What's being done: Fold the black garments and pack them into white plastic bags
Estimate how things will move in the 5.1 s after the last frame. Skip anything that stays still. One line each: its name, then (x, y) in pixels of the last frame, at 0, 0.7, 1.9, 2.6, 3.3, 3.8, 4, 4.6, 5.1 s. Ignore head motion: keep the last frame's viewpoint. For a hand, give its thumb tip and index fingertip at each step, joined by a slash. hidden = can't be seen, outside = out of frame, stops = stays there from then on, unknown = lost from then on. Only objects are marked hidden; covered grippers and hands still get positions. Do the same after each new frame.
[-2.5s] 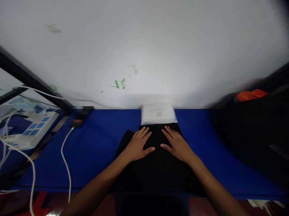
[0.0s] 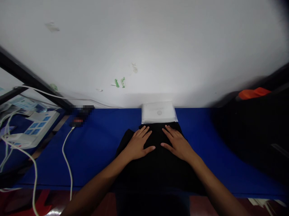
black garment: (157, 160) (157, 160) (156, 160) (156, 147) (159, 147) (154, 146) stops
left hand: (155, 148)/(153, 131) (155, 148)/(153, 131) (131, 182)/(137, 164) (128, 139)/(129, 135) (143, 148)/(145, 148) (127, 132)/(128, 132) (127, 135)/(127, 131) (128, 153)/(128, 156) (123, 151)/(119, 151)

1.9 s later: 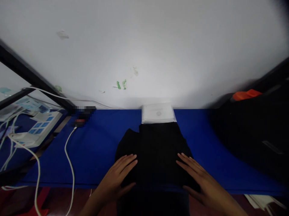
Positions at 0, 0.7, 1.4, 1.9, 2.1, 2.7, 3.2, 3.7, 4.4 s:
black garment: (155, 158) (155, 147) (159, 146) (154, 145) (153, 145) (154, 145) (151, 145) (160, 145) (154, 142)
left hand: (131, 179)/(138, 162) (129, 137)/(130, 134) (143, 146)/(145, 145) (128, 131)/(129, 131) (128, 134)/(128, 130) (129, 150)/(129, 153) (124, 149)/(120, 150) (148, 143)/(146, 135) (130, 136)/(127, 137)
right hand: (185, 184)/(177, 162) (183, 140)/(181, 137) (188, 142)/(185, 141) (176, 143)/(176, 141) (174, 142)/(173, 141) (174, 142)/(174, 142) (177, 140)/(175, 133) (177, 140)/(176, 134) (177, 141)/(175, 136)

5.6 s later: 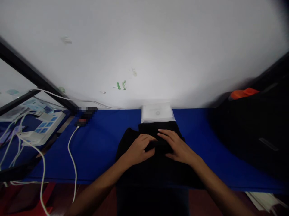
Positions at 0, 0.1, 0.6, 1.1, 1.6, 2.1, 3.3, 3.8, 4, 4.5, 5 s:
black garment: (159, 146) (160, 147) (155, 140) (156, 139) (156, 136) (156, 135) (161, 135) (164, 132) (167, 127) (169, 128) hidden
white plastic bag: (158, 113) (158, 113) (158, 114) (157, 113) (159, 117) (151, 116) (157, 129) (156, 127) (160, 126) (158, 126) (155, 126)
left hand: (154, 147)/(157, 143) (158, 150)/(158, 145) (150, 120)/(150, 120) (147, 119)/(149, 121) (149, 132)/(152, 132) (144, 132)/(152, 125) (153, 151)/(169, 136) (149, 137)/(160, 133) (152, 137)/(158, 135) (154, 140)/(159, 139) (152, 138)/(158, 137)
right hand: (166, 151)/(159, 136) (168, 151)/(157, 143) (158, 147)/(155, 141) (163, 145)/(155, 139) (162, 141)/(163, 138) (165, 138)/(154, 129) (157, 145)/(151, 134) (161, 138)/(158, 130) (157, 142)/(156, 138) (159, 141)/(154, 142) (169, 128)/(165, 126)

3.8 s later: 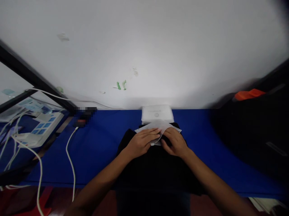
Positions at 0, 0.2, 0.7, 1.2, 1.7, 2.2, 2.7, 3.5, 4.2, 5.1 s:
black garment: (166, 135) (169, 129) (172, 130) hidden hidden hidden hidden hidden hidden hidden
white plastic bag: (158, 130) (162, 129) (161, 129) (157, 129) (159, 130) (174, 120) (186, 113) stops
black garment: (157, 163) (157, 163) (157, 163) (157, 163) (157, 163) (157, 163) (157, 163) (157, 163) (155, 167) (158, 145)
left hand: (150, 140)/(162, 136) (153, 140)/(160, 138) (156, 143)/(161, 142) (154, 141)/(160, 141) (154, 142)/(160, 142) (155, 140)/(158, 134) (159, 144)/(160, 139) (126, 174)/(130, 175) (119, 172)/(123, 172) (141, 129)/(143, 128)
right hand: (163, 140)/(160, 133) (159, 145)/(158, 142) (162, 145)/(156, 145) (171, 130)/(166, 129) (178, 124)/(176, 119) (185, 123)/(177, 113) (192, 124)/(185, 115) (174, 187)/(165, 165) (188, 188)/(183, 185) (176, 128)/(173, 125)

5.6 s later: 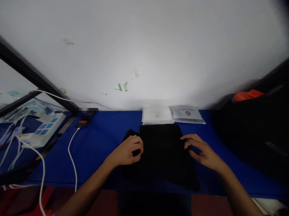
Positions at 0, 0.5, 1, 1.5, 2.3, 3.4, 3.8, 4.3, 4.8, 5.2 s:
black garment: (160, 145) (154, 145) (154, 145) (151, 145) (156, 145) (163, 150) (165, 154) (164, 153) (159, 146) (157, 140)
white plastic bag: (158, 115) (158, 115) (158, 115) (158, 115) (158, 115) (158, 115) (158, 115) (156, 116) (153, 123) (149, 127)
left hand: (141, 153)/(143, 154) (129, 135)/(130, 133) (129, 153)/(129, 153) (120, 142)/(117, 140) (138, 151)/(133, 146) (155, 150)/(162, 148) (151, 125)/(153, 123) (146, 123)/(150, 121) (146, 141)/(158, 133) (146, 142)/(154, 135)
right hand: (188, 149)/(185, 149) (176, 144)/(176, 145) (174, 147)/(171, 143) (179, 140)/(178, 136) (178, 142)/(177, 138) (168, 155)/(162, 138) (174, 160)/(159, 148) (175, 160)/(160, 152) (166, 147)/(156, 136) (166, 142)/(155, 131)

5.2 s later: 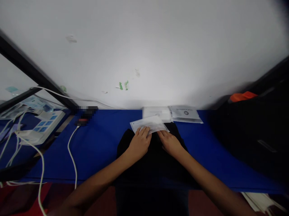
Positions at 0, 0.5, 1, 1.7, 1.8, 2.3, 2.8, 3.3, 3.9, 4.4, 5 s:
black garment: (156, 138) (159, 137) (161, 136) (164, 133) (164, 133) hidden hidden hidden hidden hidden hidden
white plastic bag: (149, 125) (154, 129) (159, 132) (161, 134) (160, 134) (155, 137) (184, 111) (186, 111) stops
black garment: (155, 161) (155, 161) (155, 161) (155, 161) (155, 161) (155, 161) (155, 161) (155, 161) (155, 161) (151, 153) (155, 144)
left hand: (146, 140)/(153, 134) (150, 148)/(163, 133) (146, 149)/(160, 146) (148, 145)/(151, 146) (147, 145)/(150, 146) (147, 150)/(151, 152) (146, 157)/(148, 147) (145, 181)/(149, 148) (128, 173)/(131, 172) (125, 160)/(128, 160) (134, 131)/(132, 128)
right hand: (165, 140)/(154, 129) (157, 139)/(151, 133) unknown

